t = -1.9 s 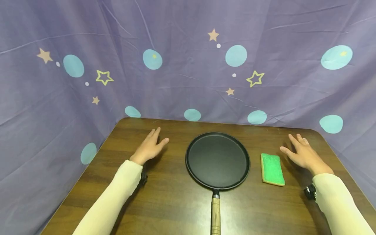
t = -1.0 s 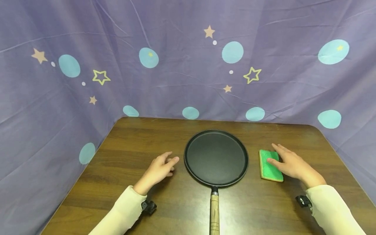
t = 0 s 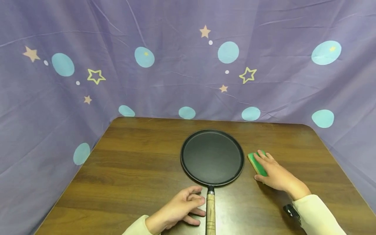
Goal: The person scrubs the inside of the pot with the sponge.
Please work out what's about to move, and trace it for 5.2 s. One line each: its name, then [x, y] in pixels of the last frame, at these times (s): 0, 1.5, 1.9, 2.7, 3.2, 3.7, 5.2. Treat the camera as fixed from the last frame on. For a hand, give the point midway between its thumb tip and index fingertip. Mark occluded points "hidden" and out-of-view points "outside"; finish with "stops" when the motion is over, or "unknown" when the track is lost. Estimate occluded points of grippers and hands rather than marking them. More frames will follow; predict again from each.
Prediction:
green and yellow sponge: [260, 165] [250, 160] [247, 161] [245, 165] [241, 172] [234, 176] [215, 180]
left hand: [198, 194] [207, 211] stops
right hand: [249, 165] [243, 162] [240, 164] [238, 170] [234, 176] [227, 181] [210, 186]

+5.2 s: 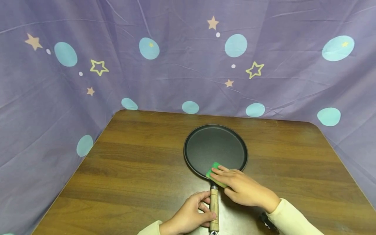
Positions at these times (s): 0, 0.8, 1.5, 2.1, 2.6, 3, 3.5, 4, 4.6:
green and yellow sponge: [219, 176] [210, 172] [204, 169] [198, 167] [194, 164] [191, 159] [189, 154] [188, 152] [188, 148]
right hand: [213, 181] [205, 178] [198, 175] [191, 171] [186, 167] [182, 162] [179, 157] [178, 153] [177, 149]

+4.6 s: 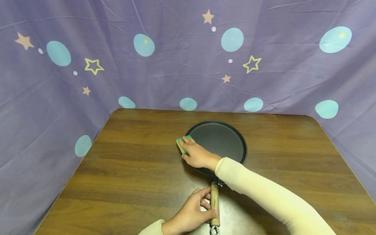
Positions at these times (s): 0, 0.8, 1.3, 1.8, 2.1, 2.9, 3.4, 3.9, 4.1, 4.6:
green and yellow sponge: [186, 146] [187, 140] [188, 136] [189, 135] [191, 133] [195, 129] [201, 126] [207, 123] [211, 123] [220, 124]
right hand: [176, 147] [177, 142] [179, 137] [180, 136] [182, 135] [188, 132] unknown

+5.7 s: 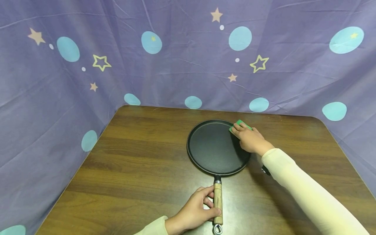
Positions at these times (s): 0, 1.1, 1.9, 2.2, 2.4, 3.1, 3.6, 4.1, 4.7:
green and yellow sponge: [241, 129] [249, 139] [251, 145] [251, 148] [250, 151] [246, 159] [241, 164] [234, 166] [224, 167]
right hand: [232, 134] [238, 144] [240, 151] [239, 154] [239, 157] [235, 165] [231, 169] [224, 172] [216, 172]

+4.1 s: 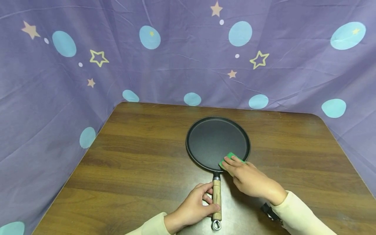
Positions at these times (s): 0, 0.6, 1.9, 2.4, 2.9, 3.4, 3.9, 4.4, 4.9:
green and yellow sponge: [233, 163] [223, 164] [205, 155] [202, 151] [199, 146] [198, 142] [198, 135] [200, 129] [210, 125]
right hand: [223, 169] [215, 170] [196, 159] [193, 156] [190, 150] [190, 145] [191, 138] [193, 131] [202, 126]

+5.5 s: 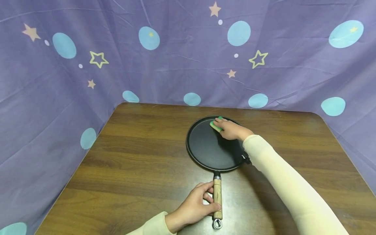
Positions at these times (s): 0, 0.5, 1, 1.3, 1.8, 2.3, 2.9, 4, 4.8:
green and yellow sponge: [220, 125] [226, 127] [234, 131] [236, 134] [238, 139] [239, 144] [237, 152] [226, 163] [213, 160]
right hand: [212, 126] [219, 128] [225, 132] [228, 134] [230, 139] [229, 146] [227, 153] [217, 168] [205, 165]

